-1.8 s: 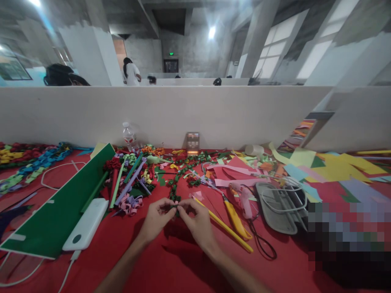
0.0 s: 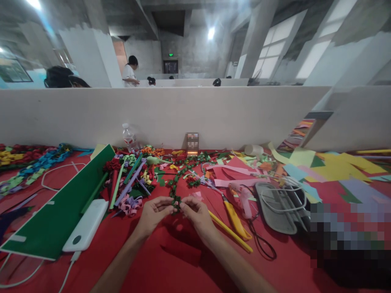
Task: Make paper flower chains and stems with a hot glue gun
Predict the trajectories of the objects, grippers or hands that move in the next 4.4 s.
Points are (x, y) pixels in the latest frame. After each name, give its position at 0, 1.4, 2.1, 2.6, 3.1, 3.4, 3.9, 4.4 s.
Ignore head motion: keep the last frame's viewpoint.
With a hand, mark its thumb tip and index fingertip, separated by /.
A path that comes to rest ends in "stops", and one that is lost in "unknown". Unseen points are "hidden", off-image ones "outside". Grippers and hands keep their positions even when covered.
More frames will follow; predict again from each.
pink paper chain: (197, 196) (197, 196) (197, 196) (197, 196) (184, 204) stops
yellow rolled paper stem: (225, 227) (225, 227) (207, 213) (215, 217) (227, 229) (240, 242) stops
left hand: (174, 207)/(174, 201) (174, 207)/(175, 205) (171, 204)/(172, 200) (165, 197)/(166, 195) (166, 198)/(167, 195) (170, 202)/(170, 198) (172, 205)/(173, 200) (173, 208)/(175, 201)
right hand: (180, 204)/(180, 205) (177, 206)/(177, 208) (208, 205)/(205, 203) (217, 217)/(220, 225) (191, 205)/(191, 208) (186, 202)/(186, 205) stops

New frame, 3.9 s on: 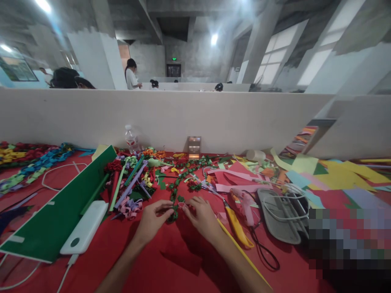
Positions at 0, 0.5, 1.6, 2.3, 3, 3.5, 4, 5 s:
pink paper chain: (184, 207) (184, 206) (188, 208) (192, 206) (195, 206) (192, 208) (192, 210) (192, 213)
right hand: (184, 205)/(184, 208) (185, 205)/(184, 208) (183, 208)/(183, 207) (184, 202)/(184, 206) (186, 199)/(186, 198) (183, 205)/(181, 200) (182, 207)/(180, 197) (180, 209)/(177, 209)

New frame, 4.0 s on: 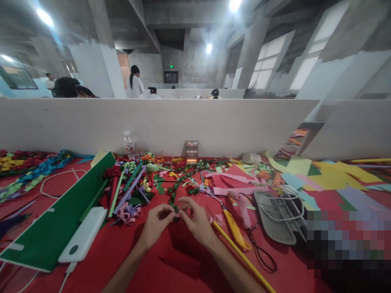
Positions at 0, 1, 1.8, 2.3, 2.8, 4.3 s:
pink paper chain: (189, 213) (189, 216) (189, 215) (189, 218) (196, 223) (196, 224)
pink hot glue gun: (243, 204) (243, 204) (243, 204) (243, 204) (243, 204) (210, 210)
right hand: (180, 210)/(177, 201) (178, 213)/(175, 213) (179, 211)/(176, 209) (179, 211)/(176, 211) (230, 224)/(228, 222) (211, 217)/(216, 224)

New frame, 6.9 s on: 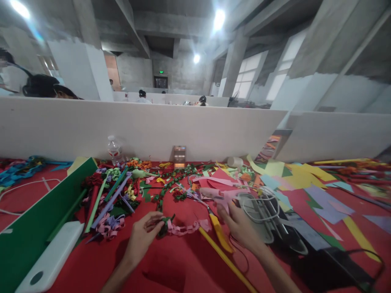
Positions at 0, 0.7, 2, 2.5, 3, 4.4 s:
pink paper chain: (185, 230) (185, 230) (178, 223) stops
pink hot glue gun: (221, 199) (227, 205) stops
right hand: (218, 205)/(223, 217) (227, 213)/(229, 215) (169, 219)/(165, 218) (167, 222)/(162, 220) (166, 223)/(159, 220) (168, 220)/(165, 221)

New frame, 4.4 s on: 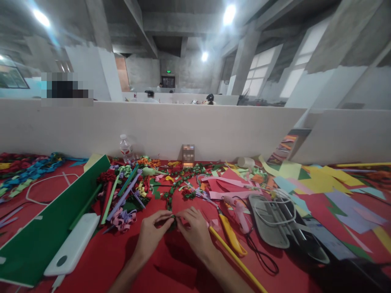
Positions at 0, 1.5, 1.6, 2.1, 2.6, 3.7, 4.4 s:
right hand: (178, 218)/(175, 219) (177, 217)/(174, 215) (177, 217)/(174, 215) (177, 217)/(175, 214) (187, 208)/(183, 207) (182, 212)/(180, 216) (187, 211)/(184, 214)

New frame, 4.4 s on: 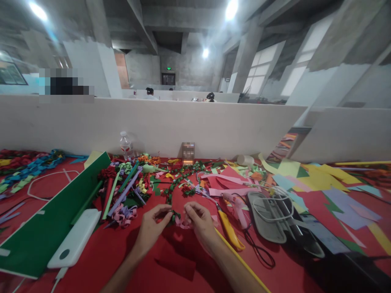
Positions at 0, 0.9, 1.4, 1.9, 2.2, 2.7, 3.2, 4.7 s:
right hand: (187, 206)/(184, 210) (196, 214)/(192, 203) (186, 213)/(187, 212) (179, 216)/(174, 215) (179, 215)/(175, 215) (180, 213)/(177, 215) (179, 215)/(176, 218) (180, 216)/(175, 214)

